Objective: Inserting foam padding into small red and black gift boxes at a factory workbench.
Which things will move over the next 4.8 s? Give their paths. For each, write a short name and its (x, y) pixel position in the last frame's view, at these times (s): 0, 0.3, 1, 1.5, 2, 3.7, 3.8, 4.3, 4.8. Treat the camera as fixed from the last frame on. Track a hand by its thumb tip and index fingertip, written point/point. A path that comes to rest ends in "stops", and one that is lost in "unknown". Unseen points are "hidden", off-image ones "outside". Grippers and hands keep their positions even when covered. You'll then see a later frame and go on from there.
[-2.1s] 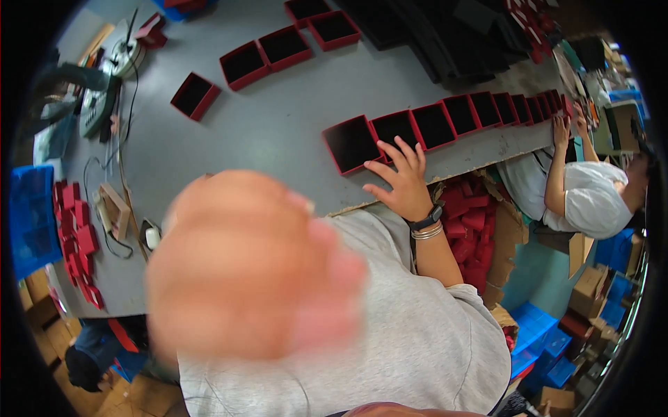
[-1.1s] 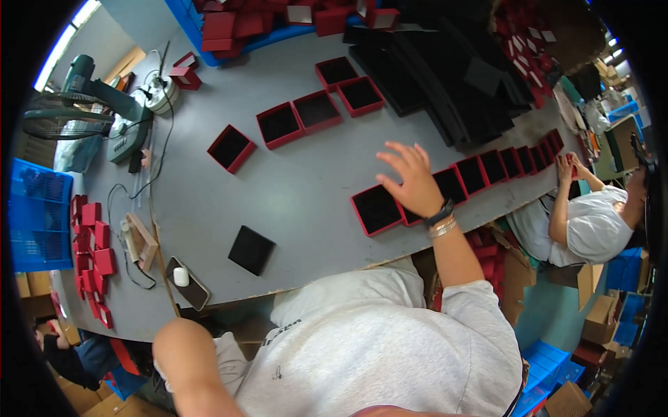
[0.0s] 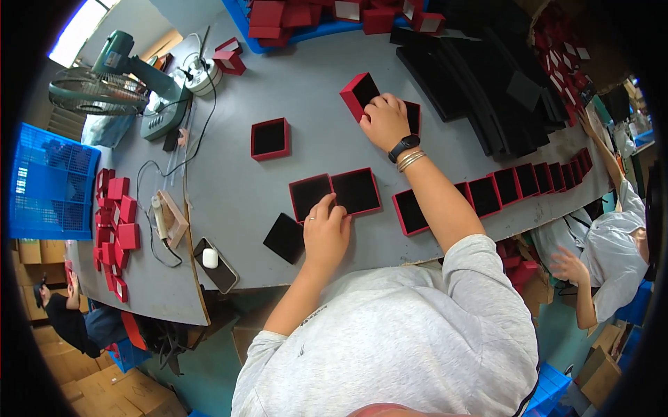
red box with black foam: (311, 197) (279, 203) (279, 209) (290, 213) (321, 217) (341, 235) stops
red box with black foam: (356, 192) (320, 196) (322, 206) (336, 215) (371, 217) (462, 189) stops
red box with black foam: (361, 96) (346, 162) (375, 220) (386, 221) (415, 210) (491, 181) stops
red box with black foam: (409, 117) (409, 117) (409, 117) (409, 117) (409, 117) (290, 232) (288, 234) (287, 243) (294, 241)
red box with black foam: (411, 212) (411, 212) (411, 212) (411, 212) (450, 200) (439, 211) stops
red box with black foam: (455, 201) (455, 201) (455, 201) (455, 201) (484, 197) (468, 206) stops
red box with black foam: (483, 196) (483, 196) (483, 196) (483, 196) (507, 190) (495, 199) stops
left hand: (347, 219)/(342, 214) (316, 222)/(309, 219) (311, 231)/(306, 228) (324, 239)/(319, 235) (353, 245)/(352, 240) (308, 255)/(267, 229) (305, 261)/(277, 232) (303, 268)/(299, 255) (315, 266)/(318, 252)
right hand: (365, 118)/(368, 116) (361, 165)/(367, 164) (379, 247)/(368, 231) (383, 250)/(376, 243) (400, 242)/(397, 231) (326, 222)/(318, 223) (321, 223)/(314, 226) (306, 206)/(299, 209) (285, 154)/(278, 154)

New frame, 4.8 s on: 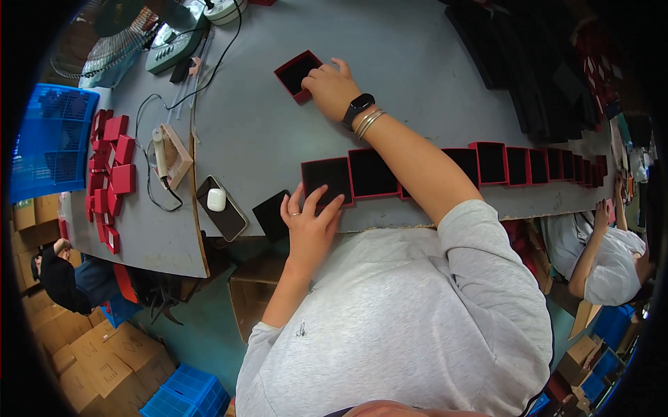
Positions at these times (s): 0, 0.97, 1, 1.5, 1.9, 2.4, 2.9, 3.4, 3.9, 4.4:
red box with black foam: (299, 76) (337, 179) (337, 181) (369, 174) (397, 175) (415, 172) (429, 172) (444, 170) stops
red box with black foam: (374, 173) (374, 173) (374, 173) (374, 173) (374, 173) (374, 173) (374, 173) (514, 162) stops
red box with black foam: (474, 161) (474, 161) (474, 161) (474, 161) (474, 161) (474, 161) (474, 161) (530, 164) stops
red box with black foam: (460, 167) (460, 167) (460, 167) (460, 167) (460, 167) (460, 167) (460, 167) (565, 167) (564, 159) hidden
red box with black foam: (327, 182) (382, 175) (383, 175) (413, 167) (444, 166) (456, 164) (468, 164) (479, 163) (482, 172) (482, 172)
red box with black foam: (491, 164) (491, 164) (491, 164) (491, 164) (491, 164) (491, 164) (491, 164) (597, 171) (579, 156) hidden
red box with black foam: (517, 166) (517, 166) (517, 166) (517, 166) (517, 166) (517, 166) (517, 166) (608, 174) (591, 157) hidden
red box with black foam: (538, 166) (538, 166) (538, 166) (538, 166) (538, 166) (538, 166) (538, 166) (615, 177) (601, 157) hidden
left hand: (335, 215)/(342, 199) (312, 224)/(306, 209) (303, 224)/(295, 209) (351, 208)/(348, 186) (377, 213)/(381, 196) (387, 214)/(393, 197) (398, 217)/(408, 198) (412, 217)/(424, 195) (367, 166)/(368, 138) unknown
right hand: (315, 89)/(306, 89) (361, 195)/(364, 188) (362, 197)/(367, 189) (392, 192)/(393, 184) (413, 190)/(414, 184) (432, 186)/(434, 179) (443, 182)/(445, 173) (458, 176)/(460, 168) (482, 126)/(485, 113) unknown

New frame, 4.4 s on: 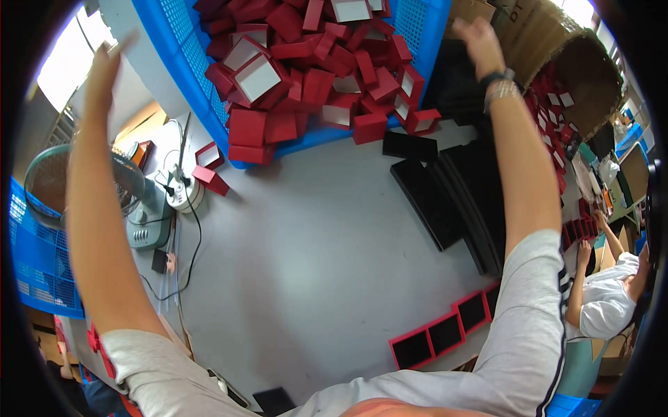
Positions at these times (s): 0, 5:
large blue plastic crate: (303, 68) (305, 96)
heap of empty red boxes: (313, 68) (320, 191)
left hand: (130, 47)/(128, 35) (149, 118)/(137, 90)
right hand: (450, 25)/(468, 17) (421, 77)/(420, 63)

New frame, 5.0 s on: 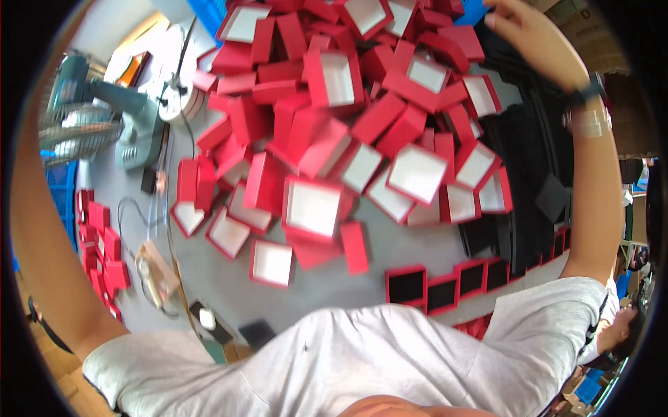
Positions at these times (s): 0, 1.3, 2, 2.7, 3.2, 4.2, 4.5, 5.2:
red box with black foam: (406, 287) (406, 287) (406, 287) (405, 297) (408, 305) (414, 310) stops
black foam square: (258, 335) (258, 335) (258, 335) (258, 335) (258, 335) (270, 317) (368, 339) (367, 312)
red box with white interior: (271, 263) (315, 319) (311, 304) (319, 306) (331, 320) stops
red box with white interior: hidden (340, 288) (357, 326) (364, 319) (376, 330) (376, 330) (376, 330) (372, 324)
heap of empty red boxes: (339, 120) (335, 195) stops
left hand: (124, 41)/(112, 13) (301, 327)/(301, 322) (313, 316)/(317, 308) (349, 316)/(344, 310) (337, 331)/(325, 321) (287, 316)/(254, 307) (359, 341)/(370, 325) (356, 322)/(356, 289)
right hand: (491, 27)/(489, 11) (346, 276)/(331, 265) (354, 323)/(354, 306) (393, 316)/(389, 306) (390, 326)/(397, 311) (353, 351)/(353, 336) (370, 348)/(366, 332) (367, 327)/(360, 306)

